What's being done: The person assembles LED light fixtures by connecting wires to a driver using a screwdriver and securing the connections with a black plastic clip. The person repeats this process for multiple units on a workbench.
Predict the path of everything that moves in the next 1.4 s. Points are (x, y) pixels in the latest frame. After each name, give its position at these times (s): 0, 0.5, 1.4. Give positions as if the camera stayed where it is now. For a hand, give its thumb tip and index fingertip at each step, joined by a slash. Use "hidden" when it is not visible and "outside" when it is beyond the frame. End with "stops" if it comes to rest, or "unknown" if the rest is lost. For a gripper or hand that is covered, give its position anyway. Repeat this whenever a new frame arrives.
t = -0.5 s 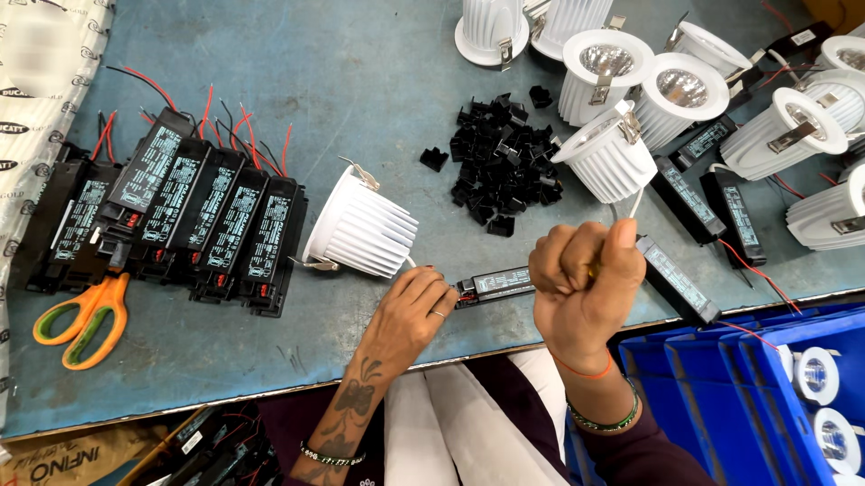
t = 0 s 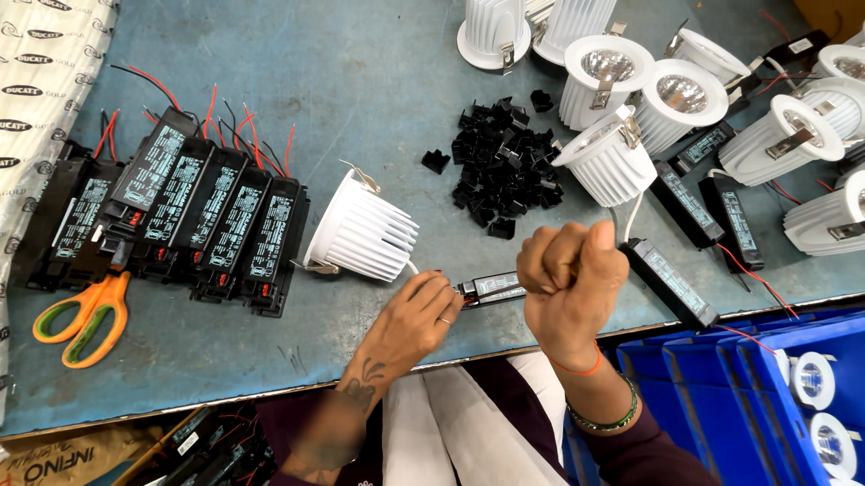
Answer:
yellow-handled screwdriver: (561, 275) (545, 276) (581, 304)
right hand: (609, 235)/(571, 280) (589, 239)/(556, 287) (541, 320)/(546, 284)

